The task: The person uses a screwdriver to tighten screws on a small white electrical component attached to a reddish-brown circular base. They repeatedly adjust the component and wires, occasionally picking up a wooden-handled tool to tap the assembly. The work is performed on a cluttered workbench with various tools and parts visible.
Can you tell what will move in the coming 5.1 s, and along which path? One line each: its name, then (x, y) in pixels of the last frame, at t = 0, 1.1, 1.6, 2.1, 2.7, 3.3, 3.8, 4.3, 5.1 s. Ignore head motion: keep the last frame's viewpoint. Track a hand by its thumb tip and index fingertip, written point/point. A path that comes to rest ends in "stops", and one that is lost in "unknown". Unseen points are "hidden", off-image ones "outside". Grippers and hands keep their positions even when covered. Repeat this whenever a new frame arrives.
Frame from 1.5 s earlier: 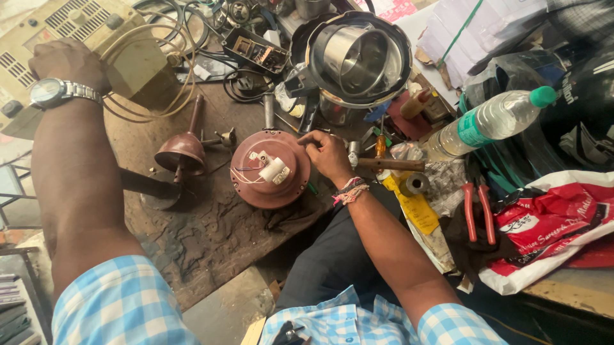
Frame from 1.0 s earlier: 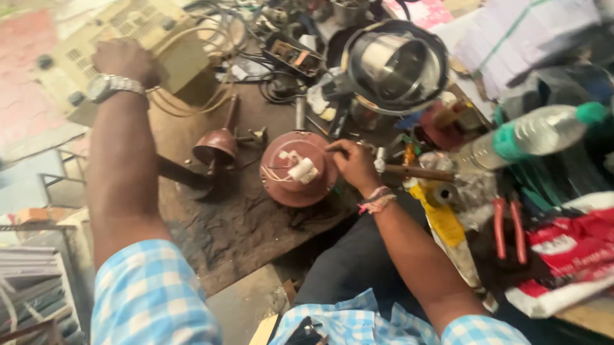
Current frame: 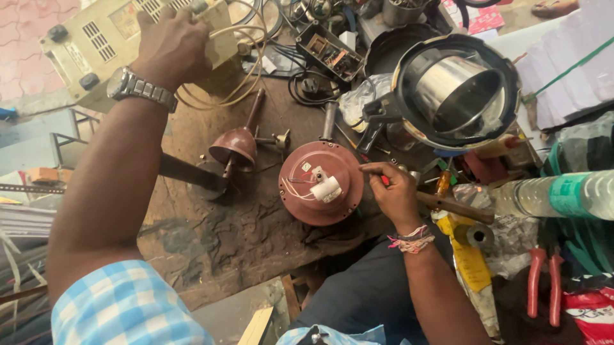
beige vented electrical box with cord: (139, 50) (128, 52) (143, 80) (168, 126) stops
left hand: (201, 63)/(199, 36) (203, 38)/(201, 26) unknown
right hand: (372, 174)/(363, 166) (367, 176)/(360, 168) (369, 171)/(362, 165) (353, 178)/(352, 169) (358, 175)/(356, 167) (361, 172)/(358, 165) (359, 170)/(354, 163) (360, 165)/(361, 156) (351, 171)/(354, 169)

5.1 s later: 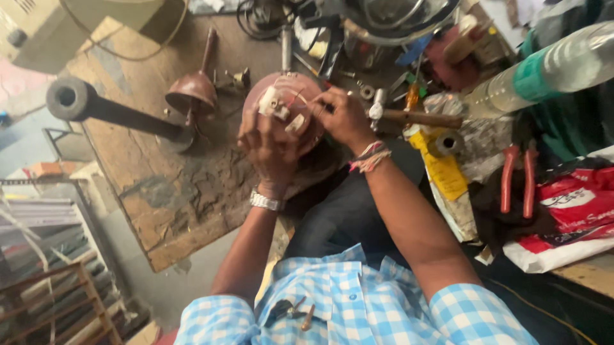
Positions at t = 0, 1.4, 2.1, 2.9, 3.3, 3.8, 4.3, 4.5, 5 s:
left hand: (291, 130)/(273, 111) (293, 129)/(292, 123) (290, 130)/(281, 122) (276, 127)/(257, 91) (274, 127)/(257, 90) (277, 124)/(260, 92) (288, 119)/(284, 93) (292, 120)/(292, 95) (295, 118)/(289, 95)
right hand: (311, 104)/(315, 102) (299, 124)/(292, 117) (303, 116)/(299, 110) (297, 112)/(305, 107) (293, 112)/(311, 102) (290, 110)/(310, 100) (289, 108)/(305, 95) (291, 106)/(304, 91) (294, 103)/(306, 88)

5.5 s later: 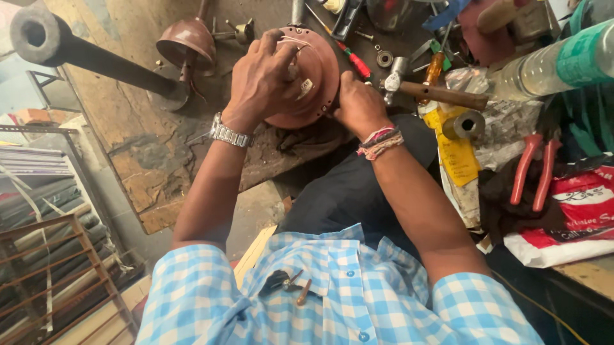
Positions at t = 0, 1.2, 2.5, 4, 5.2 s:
right hand: (339, 109)/(347, 87) (323, 91)/(331, 78) (323, 92)/(325, 76) (319, 87)/(322, 81) (318, 90)/(326, 76)

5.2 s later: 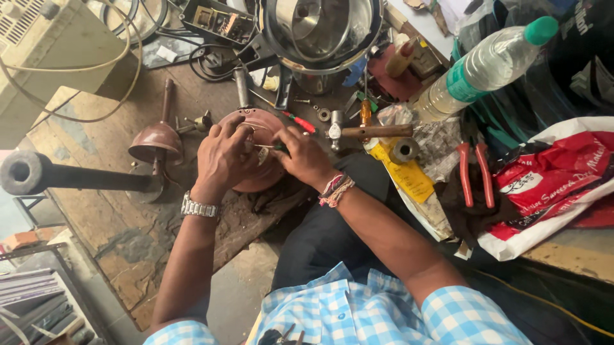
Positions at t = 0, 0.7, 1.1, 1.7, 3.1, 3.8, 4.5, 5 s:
small green-handled screwdriver: (277, 148) (275, 150) (274, 150) (284, 152) (280, 135) (295, 127) (287, 128) (281, 137)
left hand: (255, 152)/(250, 130) (254, 159)/(253, 134) (254, 160)/(253, 134) (262, 162)/(246, 128) (255, 160)/(244, 115) (254, 161)/(234, 129) (254, 133)/(239, 123) (264, 139)/(239, 124)
right hand: (271, 154)/(275, 141) (269, 154)/(269, 150) (271, 157)/(271, 148) (272, 154)/(277, 156) (266, 142)/(265, 143) (277, 130)/(277, 126) (276, 137)/(278, 128) (271, 148)/(270, 139)

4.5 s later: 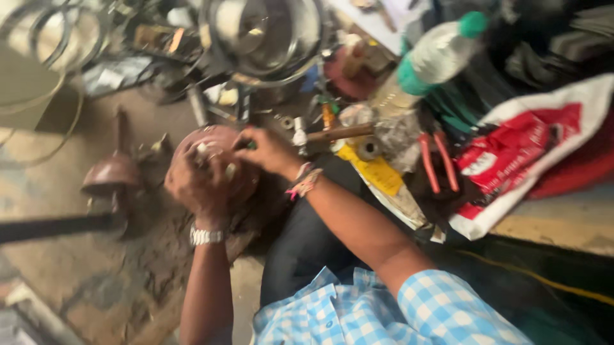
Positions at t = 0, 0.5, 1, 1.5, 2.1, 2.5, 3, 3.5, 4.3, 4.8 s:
left hand: (212, 155)/(195, 148) (223, 159)/(195, 148) (232, 177)/(227, 171) (233, 173)/(227, 168) (233, 178)/(229, 170) (234, 172)/(226, 156) (228, 156)/(214, 139) (215, 185)/(187, 155) (212, 186)/(189, 152) (221, 178)/(213, 145)
right hand: (235, 156)/(236, 146) (232, 167)/(230, 158) (229, 169)/(232, 159) (229, 170)/(228, 164) (236, 172)/(232, 151) (235, 164)/(236, 145) (235, 163)/(235, 142) (230, 163)/(233, 143) stops

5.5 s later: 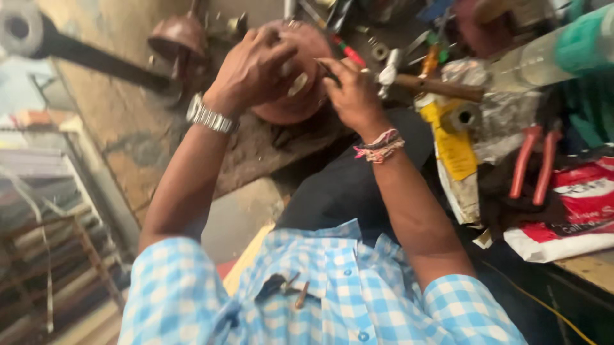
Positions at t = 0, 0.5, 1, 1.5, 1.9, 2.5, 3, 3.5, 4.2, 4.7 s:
right hand: (321, 81)/(319, 60) (317, 87)/(318, 72) (314, 87)/(315, 72) (315, 85)/(315, 73) (314, 83)/(314, 71) stops

